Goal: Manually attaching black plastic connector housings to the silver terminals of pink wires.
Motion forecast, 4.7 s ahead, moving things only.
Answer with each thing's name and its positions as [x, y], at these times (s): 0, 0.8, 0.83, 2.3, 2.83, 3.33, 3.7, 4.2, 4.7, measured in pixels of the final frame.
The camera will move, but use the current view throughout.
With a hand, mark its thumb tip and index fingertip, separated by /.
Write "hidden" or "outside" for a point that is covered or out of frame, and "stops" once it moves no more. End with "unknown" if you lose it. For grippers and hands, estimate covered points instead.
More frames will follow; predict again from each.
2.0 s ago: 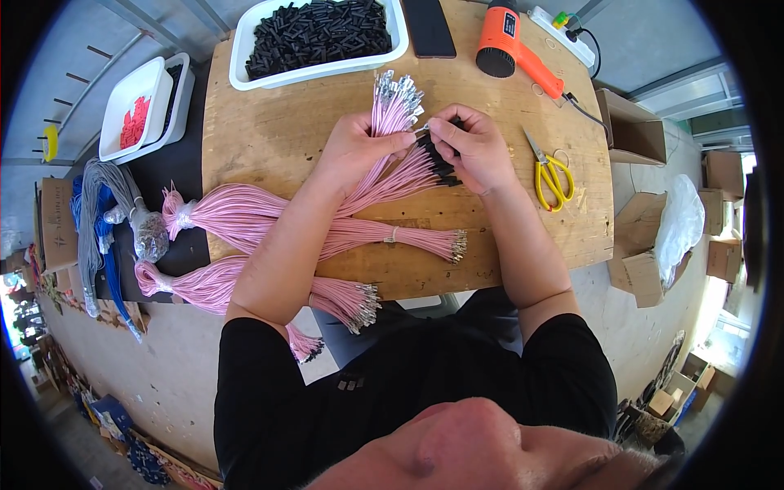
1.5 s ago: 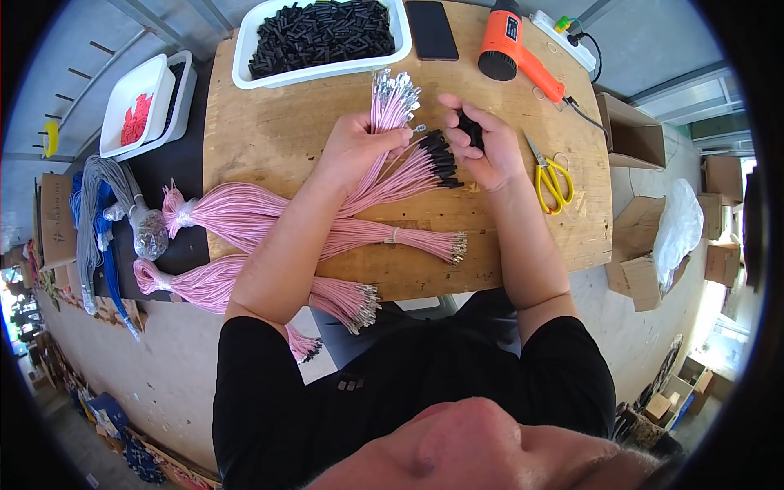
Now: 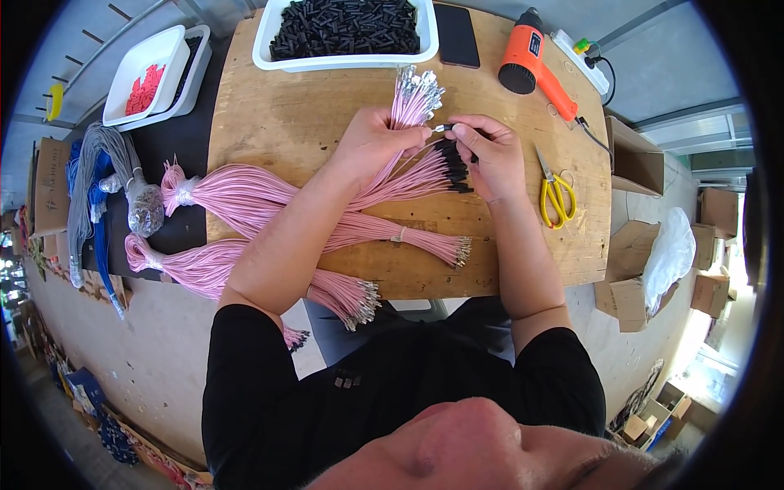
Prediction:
handful of black connector housings: [475, 142] [475, 148] [475, 148] [497, 139] [480, 150] [475, 140] [494, 135] [484, 146] [478, 133]
right hand: [459, 127]/[452, 120] [463, 124]/[457, 123] [465, 123]/[458, 122] [496, 116]/[484, 105] [471, 122]/[462, 117] [456, 132]/[448, 129] [492, 113]/[477, 99] [474, 124]/[465, 110] [460, 132]/[455, 119]

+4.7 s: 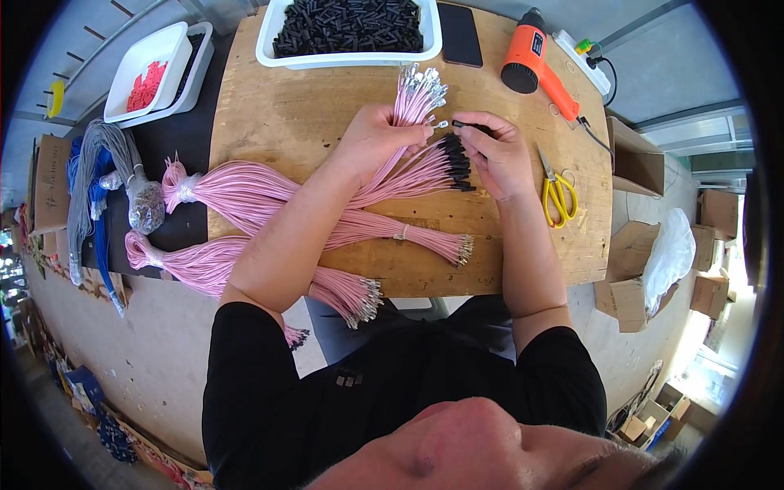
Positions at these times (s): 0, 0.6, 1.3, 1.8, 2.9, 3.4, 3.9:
handful of black connector housings: [481, 131] [483, 132] [481, 135] [480, 145] [479, 147] [487, 144] [479, 145]
right hand: [463, 131]/[458, 117] [464, 130]/[460, 119] [460, 129]/[457, 124] [476, 121]/[463, 123] [473, 123]/[459, 123] [480, 121]/[467, 108] [469, 125]/[460, 116]

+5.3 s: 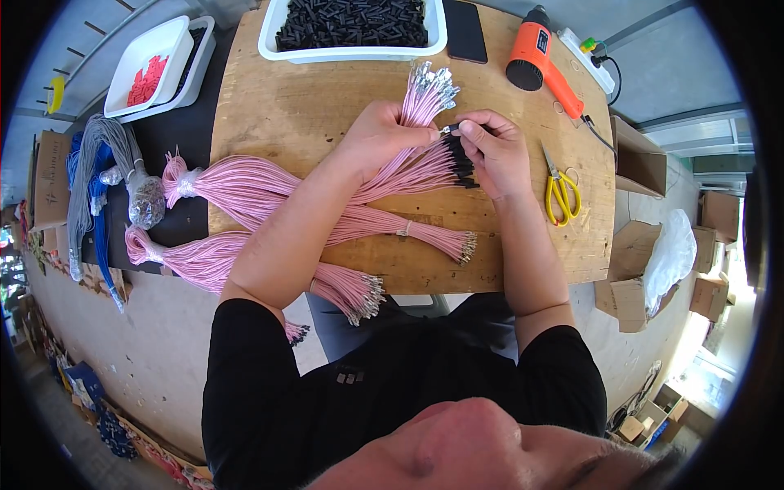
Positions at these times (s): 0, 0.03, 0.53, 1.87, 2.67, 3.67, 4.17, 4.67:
handful of black connector housings: [484, 131] [484, 131] [487, 131] [475, 148] [492, 137] [487, 133] [494, 142] [509, 130]
right hand: [465, 123]/[459, 117] [465, 123]/[459, 118] [465, 125]/[462, 120] [467, 124]/[455, 124] [490, 112]/[475, 110] [463, 126]/[460, 127] [492, 115]/[473, 120] [509, 105]/[500, 100]

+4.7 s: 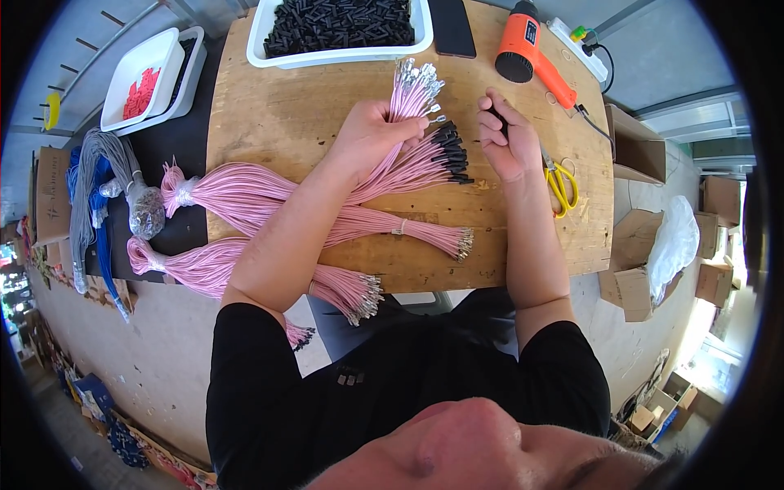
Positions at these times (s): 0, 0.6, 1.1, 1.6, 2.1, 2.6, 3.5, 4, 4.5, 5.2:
handful of black connector housings: [501, 124] [483, 131] [474, 120] [479, 120] [479, 121] [475, 131] [471, 138] [487, 132] [478, 133] [478, 122]
right hand: [500, 98]/[491, 93] [476, 109]/[464, 95] [459, 119]/[458, 109] [459, 116]/[455, 105] [459, 116]/[455, 109] [470, 108]/[460, 108] [464, 115]/[451, 116] [477, 110]/[465, 103] [471, 109]/[460, 101] [456, 118]/[453, 107]

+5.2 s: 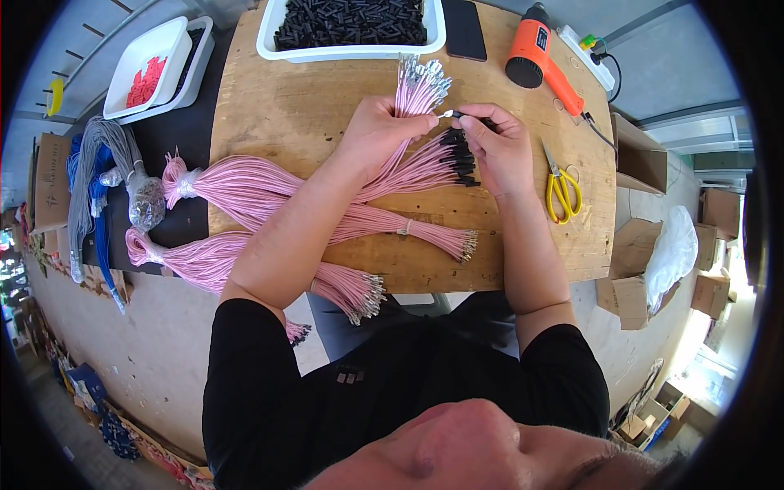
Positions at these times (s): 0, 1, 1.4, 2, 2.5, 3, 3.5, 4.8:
handful of black connector housings: [486, 125] [490, 126] [483, 136] [479, 142] [482, 140] [482, 127] [494, 121] [485, 124]
left hand: [433, 122]/[429, 117] [434, 128]/[433, 122] [434, 129]/[432, 123] [437, 134]/[433, 125] [436, 132]/[433, 123] [438, 141]/[435, 128] [433, 126]/[433, 122] [433, 125]/[431, 121]
right hand: [465, 120]/[462, 109] [468, 118]/[461, 112] [483, 108]/[466, 110] [472, 116]/[459, 117] [473, 114]/[461, 116] [463, 118]/[459, 113] [497, 103]/[477, 92] [462, 122]/[460, 112]

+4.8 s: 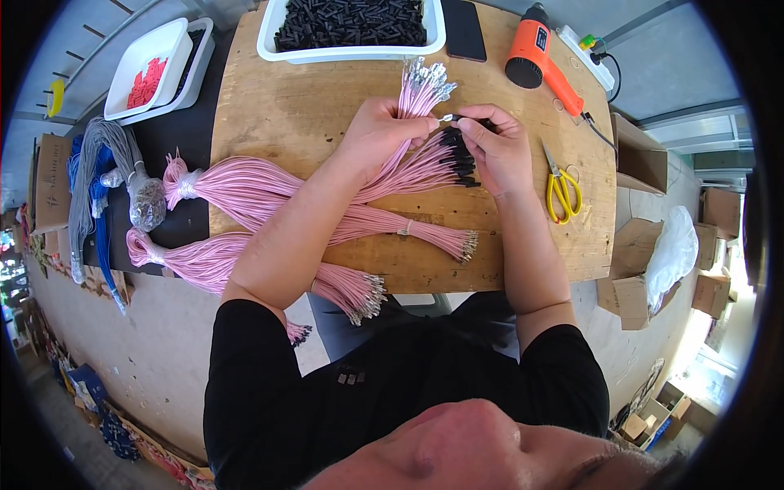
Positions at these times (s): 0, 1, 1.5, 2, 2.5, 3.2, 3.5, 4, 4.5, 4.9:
handful of black connector housings: [485, 125] [485, 134] [478, 139] [478, 143] [496, 140] [465, 165] [468, 165] [502, 118] [483, 119] [483, 126]
right hand: [462, 123]/[461, 112] [475, 115]/[469, 110] [475, 113]/[461, 118] [473, 115]/[461, 119] [489, 109]/[478, 111] [451, 167]/[448, 153] [451, 163]/[449, 153] [506, 95]/[498, 97] [458, 110]/[454, 107] [458, 123]/[456, 121]

